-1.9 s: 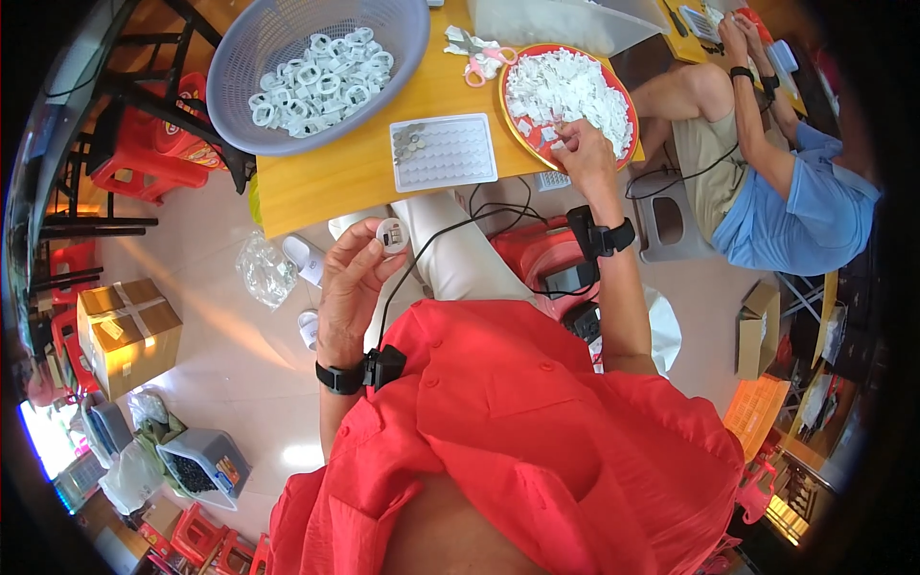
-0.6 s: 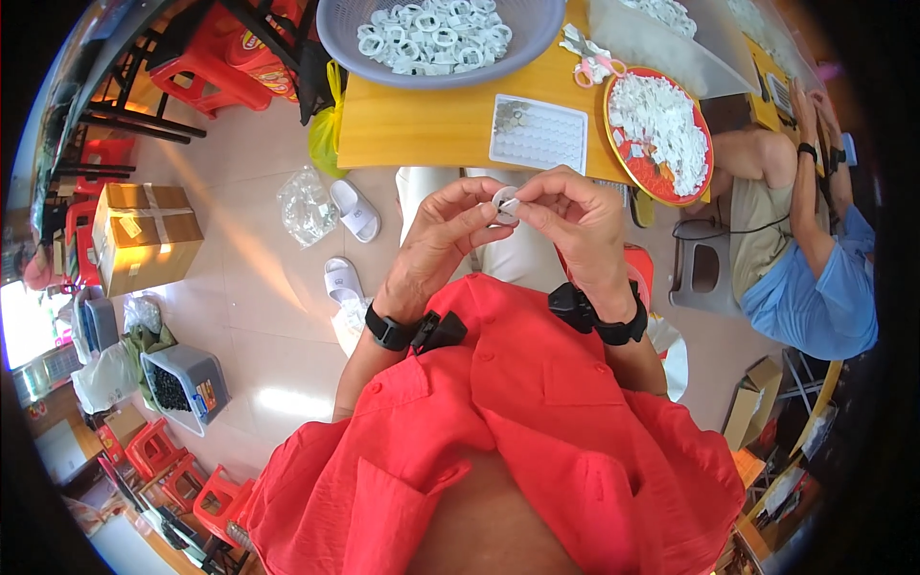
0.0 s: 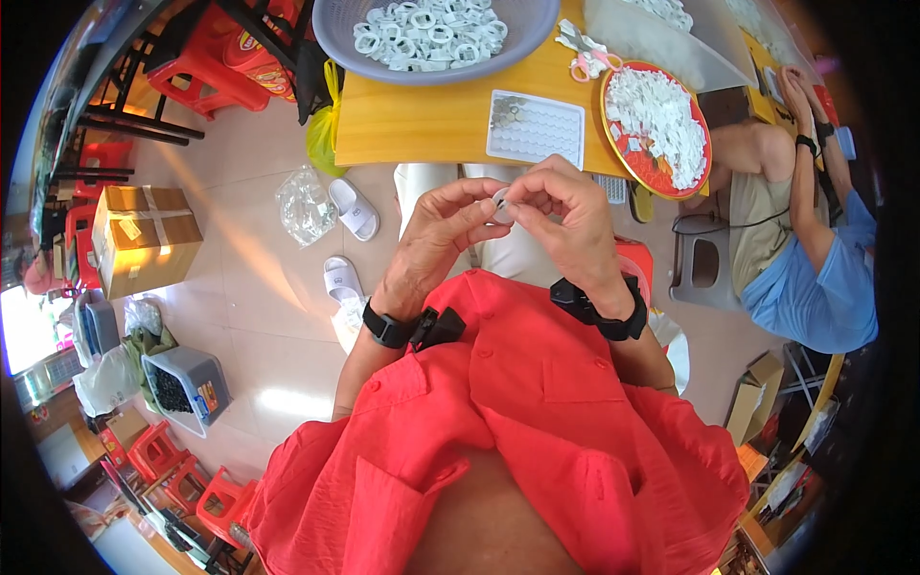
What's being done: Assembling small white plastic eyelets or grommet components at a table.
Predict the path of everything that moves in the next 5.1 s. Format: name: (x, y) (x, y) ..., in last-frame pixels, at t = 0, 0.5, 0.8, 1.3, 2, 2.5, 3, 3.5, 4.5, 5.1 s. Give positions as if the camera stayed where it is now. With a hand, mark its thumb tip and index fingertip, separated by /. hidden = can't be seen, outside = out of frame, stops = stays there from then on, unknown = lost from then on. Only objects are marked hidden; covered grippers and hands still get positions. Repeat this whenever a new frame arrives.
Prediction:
white round plastic housing: (502, 207) (504, 195) (504, 198) (502, 198) (506, 192) (510, 198) (511, 189) (507, 182) (556, 136) hidden
left hand: (485, 203)/(500, 185) (494, 195)/(501, 186) (499, 197)/(505, 186) (502, 199)/(502, 186) (494, 203)/(497, 180) (491, 211)/(505, 182) (494, 198)/(503, 169) (495, 191)/(498, 173) (492, 190)/(485, 160) (461, 189)/(466, 179)
right hand: (516, 207)/(514, 199) (513, 203)/(523, 184) (513, 200)/(517, 192) (509, 200)/(514, 195) (513, 196)/(515, 180) (515, 212)/(512, 182) (516, 203)/(516, 177) (509, 197)/(517, 184) (566, 144)/(575, 132) (544, 103)/(542, 97)

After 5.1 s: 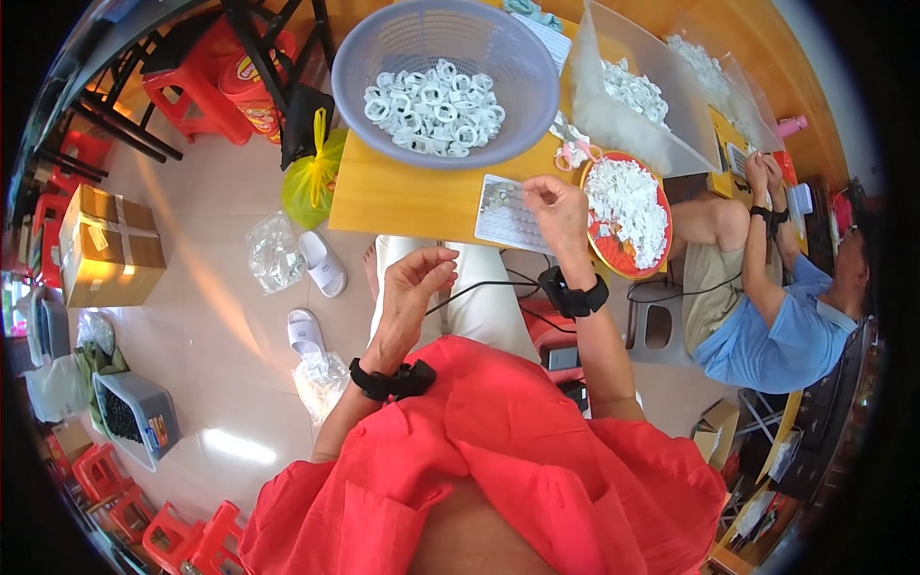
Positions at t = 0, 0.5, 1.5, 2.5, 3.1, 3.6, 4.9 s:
white round plastic housing: hidden hidden (461, 142) (461, 269) (459, 261) (468, 270) (472, 274)
right hand: (530, 191)/(529, 184) (484, 122)/(478, 116) (476, 141)/(471, 127) (508, 199)/(509, 196) (500, 239)/(499, 231) (483, 270)/(484, 264) (487, 282)/(487, 275)

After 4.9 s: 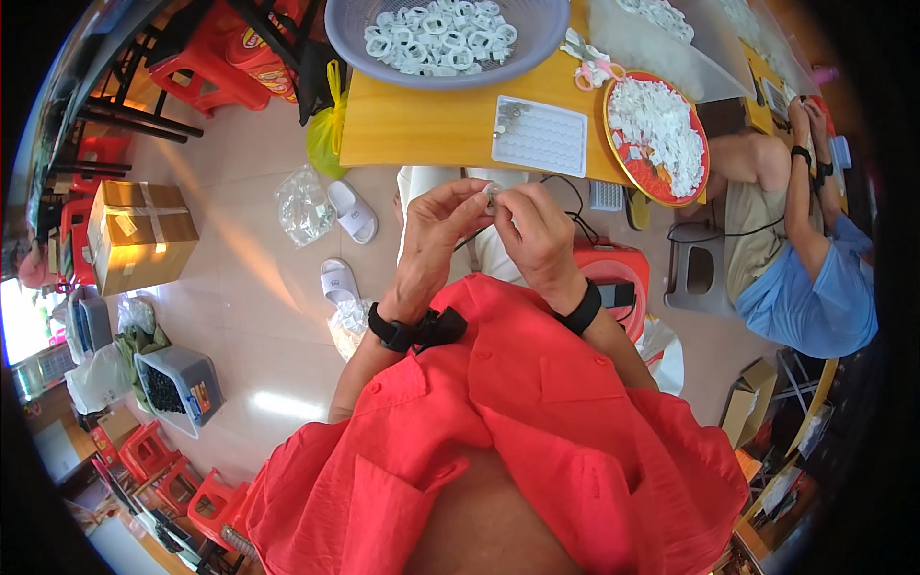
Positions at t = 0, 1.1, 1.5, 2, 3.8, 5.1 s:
white round plastic housing: (490, 197) (475, 194) (468, 194) (476, 190) (494, 195) (485, 204)
left hand: (478, 197)/(488, 187) (458, 190)/(470, 180) (447, 192)/(461, 182) (458, 189)/(469, 179) (482, 191)/(495, 182) (467, 196)/(479, 189)
right hand: (506, 205)/(505, 196) (513, 174)/(505, 158) (501, 133)/(503, 132) (492, 188)/(489, 173) (501, 190)/(506, 181) (652, 163)/(656, 156)

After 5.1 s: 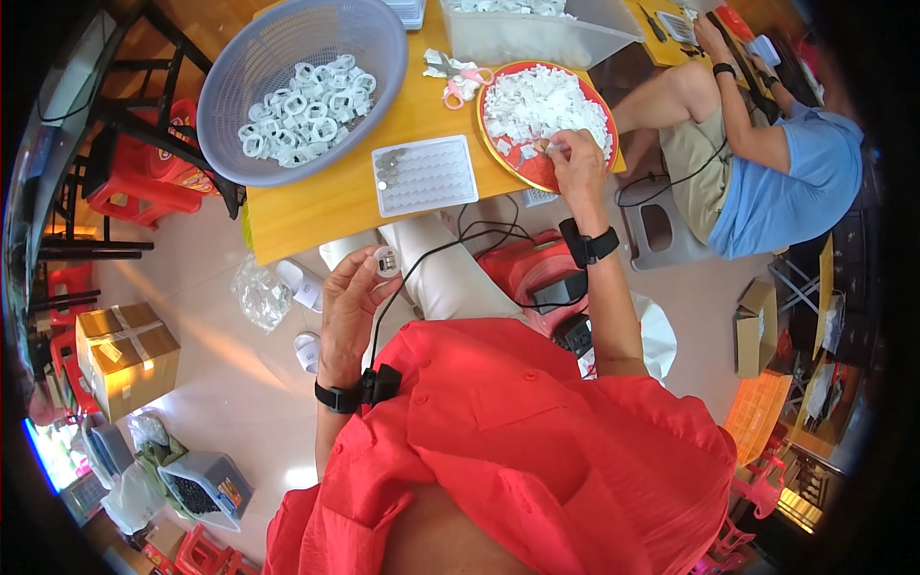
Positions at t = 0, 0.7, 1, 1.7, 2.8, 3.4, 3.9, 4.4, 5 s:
small white plastic cover: (553, 148) (407, 244) (388, 264) (395, 261) hidden hidden hidden hidden hidden
left hand: (367, 261)/(378, 249) (370, 256)/(386, 239) (370, 261)/(387, 242) (384, 258)/(395, 241) (395, 256)/(393, 248) (377, 253)/(380, 246) (384, 260)/(381, 238) (392, 266)/(385, 237) (388, 259)/(382, 230)
right hand: (555, 150)/(557, 141) (422, 243)/(418, 235) (401, 263)/(398, 252) (408, 257)/(409, 252) (408, 257)/(407, 250) (396, 254)/(390, 239) (407, 247)/(395, 229) (407, 254)/(396, 238) (401, 248)/(395, 233)

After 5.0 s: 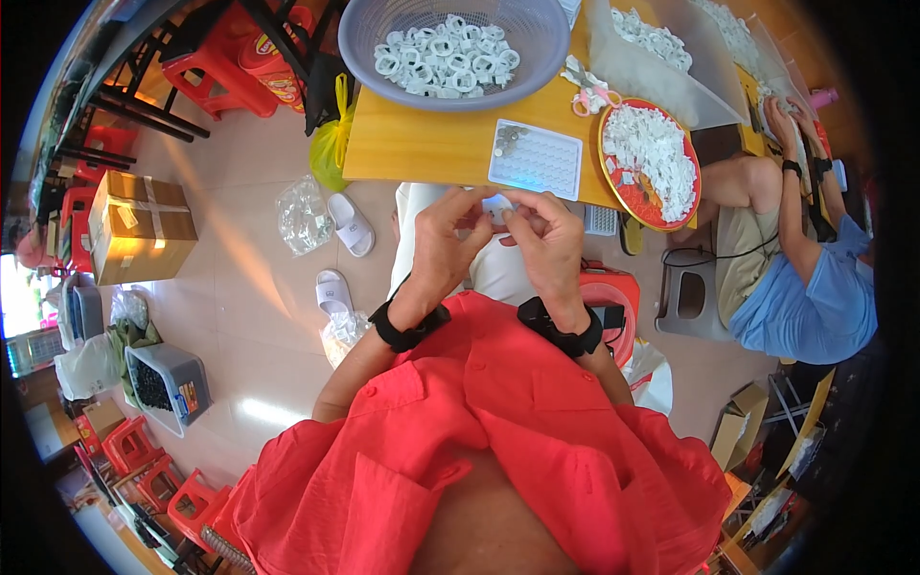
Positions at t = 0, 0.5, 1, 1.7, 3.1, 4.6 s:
white round plastic housing: hidden hidden hidden hidden (502, 191) (482, 200)
left hand: (485, 218)/(492, 189) (480, 212)/(484, 189) (474, 211)/(481, 198) (413, 130)/(410, 122) (465, 170)/(491, 168) (460, 194)/(481, 185)
right hand: (506, 212)/(506, 196) (501, 213)/(506, 202) (493, 216)/(499, 205) (589, 50)/(587, 41) (518, 182)/(511, 175) (516, 169)/(513, 162)

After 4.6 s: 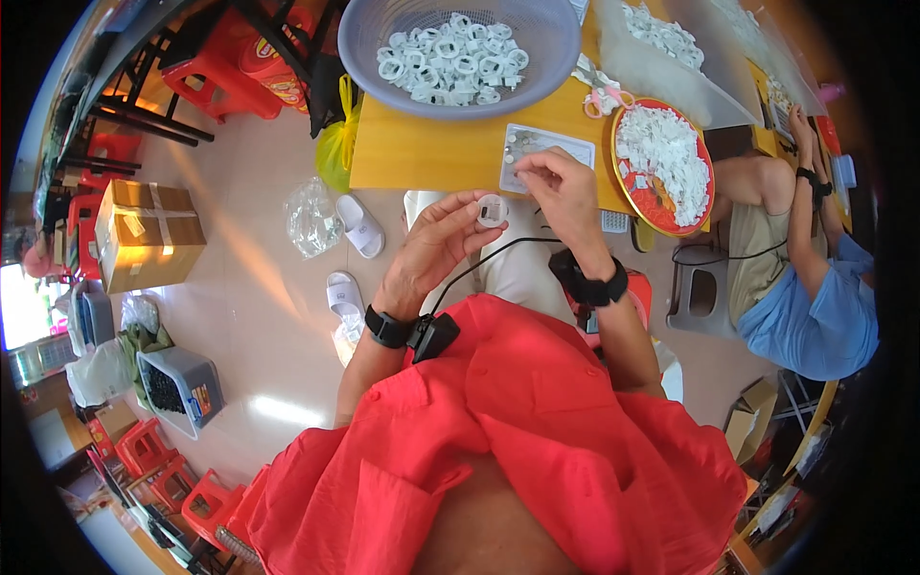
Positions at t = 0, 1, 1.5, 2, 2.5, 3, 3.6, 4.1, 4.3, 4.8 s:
white round plastic housing: (492, 211) (503, 213) (489, 212) (484, 212) (493, 213) (494, 216) (492, 221) (502, 220) (504, 224) (507, 229)
left hand: (469, 206)/(490, 195) (485, 209)/(502, 195) (466, 205)/(485, 193) (461, 208)/(480, 196) (474, 209)/(489, 196) (477, 213)/(489, 199) (481, 219)/(487, 205) (489, 216)/(499, 205) (492, 221)/(503, 210) (495, 224)/(507, 213)
right hand: (527, 177)/(523, 170) (524, 225)/(520, 217) (527, 167)/(528, 160) (517, 158)/(518, 156) (512, 215)/(513, 207) (512, 221)/(510, 212) (506, 224)/(504, 216) (515, 223)/(516, 217) stops

